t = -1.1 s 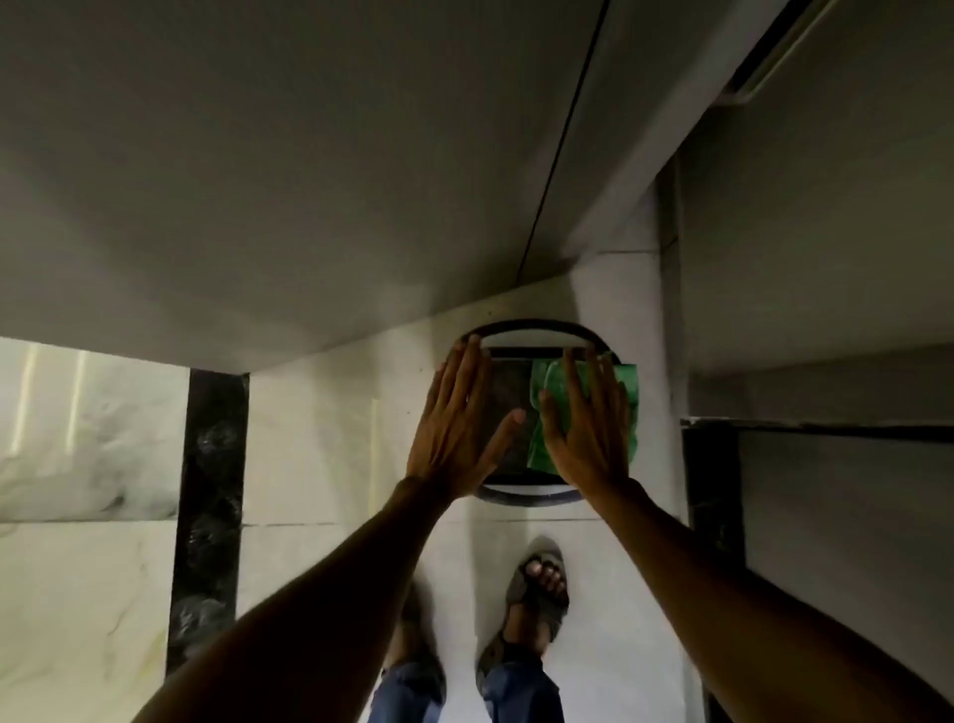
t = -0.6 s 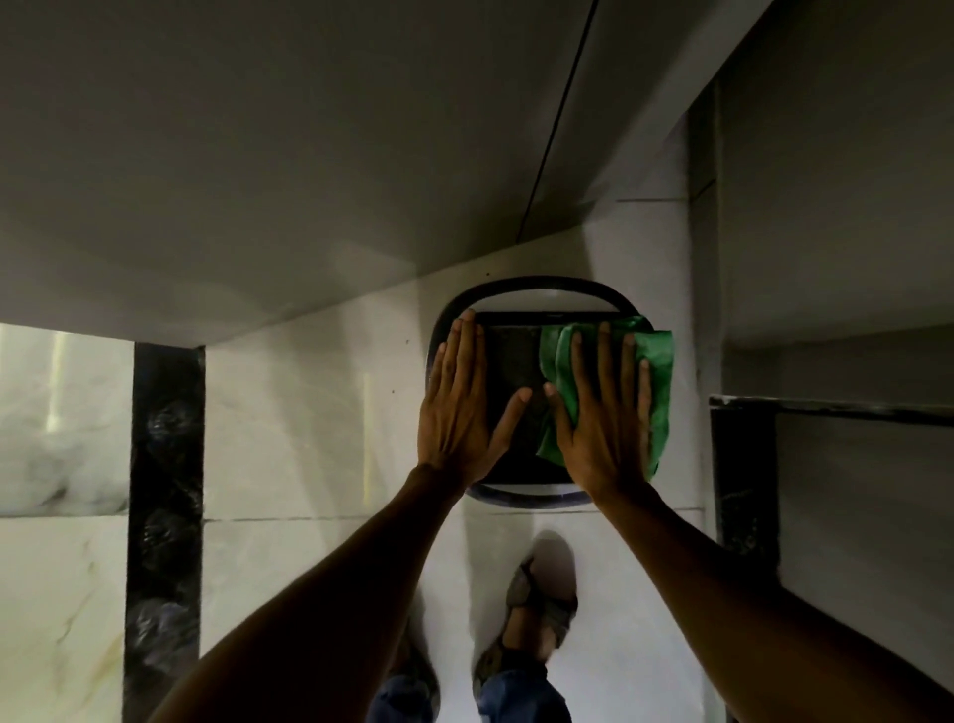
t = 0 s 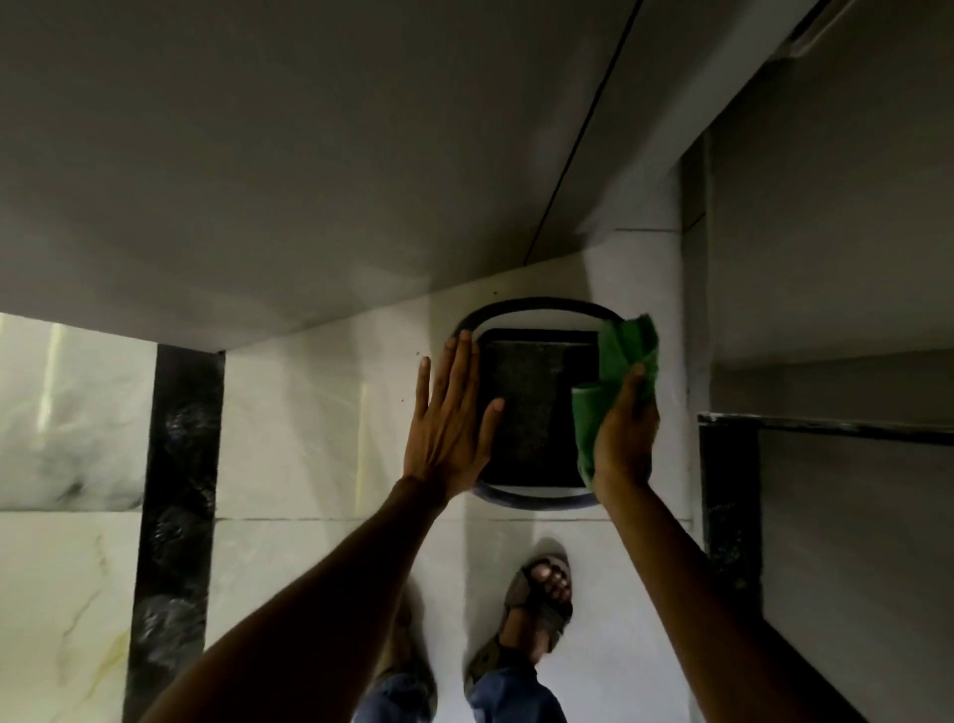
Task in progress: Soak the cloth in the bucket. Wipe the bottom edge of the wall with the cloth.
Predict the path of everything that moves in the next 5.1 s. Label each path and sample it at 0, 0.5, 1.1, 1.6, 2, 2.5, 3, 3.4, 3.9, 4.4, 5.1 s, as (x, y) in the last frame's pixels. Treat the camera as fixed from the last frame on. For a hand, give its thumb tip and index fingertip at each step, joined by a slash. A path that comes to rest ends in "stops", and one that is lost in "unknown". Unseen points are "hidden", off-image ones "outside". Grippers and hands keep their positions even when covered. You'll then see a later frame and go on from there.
green cloth: (613, 392) (406, 430) (90, 566) (130, 631) (167, 631) (128, 629) (154, 605) (174, 557) (154, 531) (160, 434) (155, 551)
left hand: (495, 398)/(469, 344) (291, 464)/(241, 411) (78, 671)/(7, 674) (137, 717)/outside (151, 722)/outside (151, 722)/outside (157, 664)/(122, 663) (162, 656)/(127, 654) (161, 641)/(123, 639) (160, 640)/(124, 637) (158, 686)/(116, 697)
right hand: (636, 370)/(628, 367) (460, 379)/(405, 390) (77, 529)/(109, 507) (119, 635)/(118, 600) (184, 651)/(144, 632) (126, 650)/(93, 629) (165, 618)/(126, 607) (186, 566)/(156, 544) (166, 537)/(130, 524) (165, 435)/(153, 401) (162, 560)/(134, 533)

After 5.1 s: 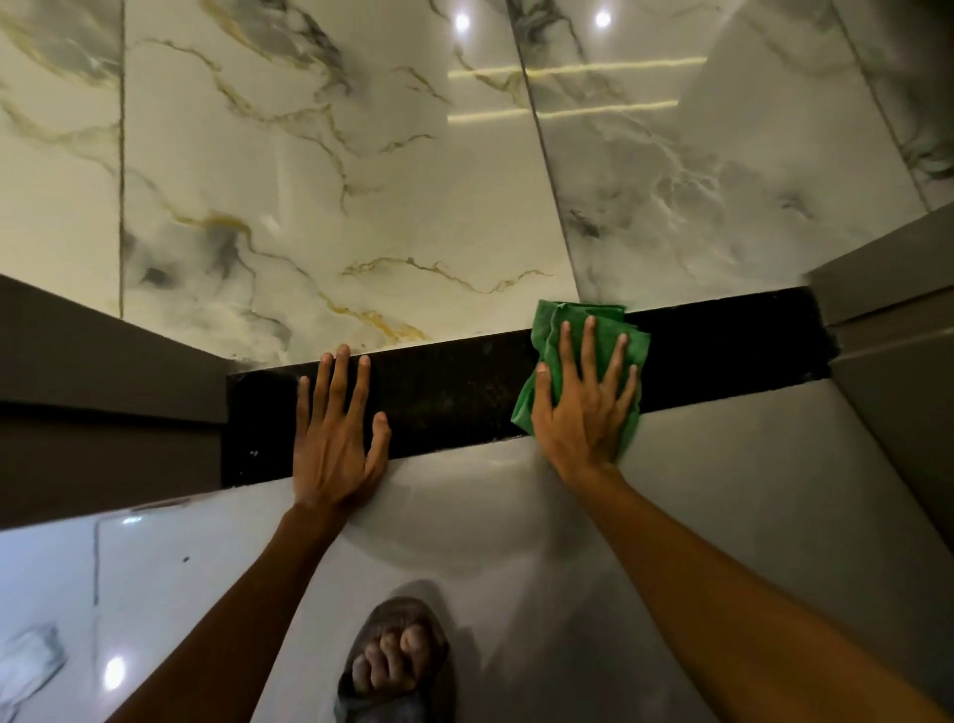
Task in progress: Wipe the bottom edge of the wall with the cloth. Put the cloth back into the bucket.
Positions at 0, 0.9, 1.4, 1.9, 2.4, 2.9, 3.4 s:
green cloth: (584, 373) (384, 419) (416, 454) outside hidden hidden outside
left hand: (377, 411)/(354, 355) (289, 431)/(266, 379) (284, 446)/(275, 387) (389, 299)/(369, 80) unknown
right hand: (545, 369)/(576, 325) (350, 441)/(343, 392) (447, 412)/(423, 427) outside/(887, 353) unknown

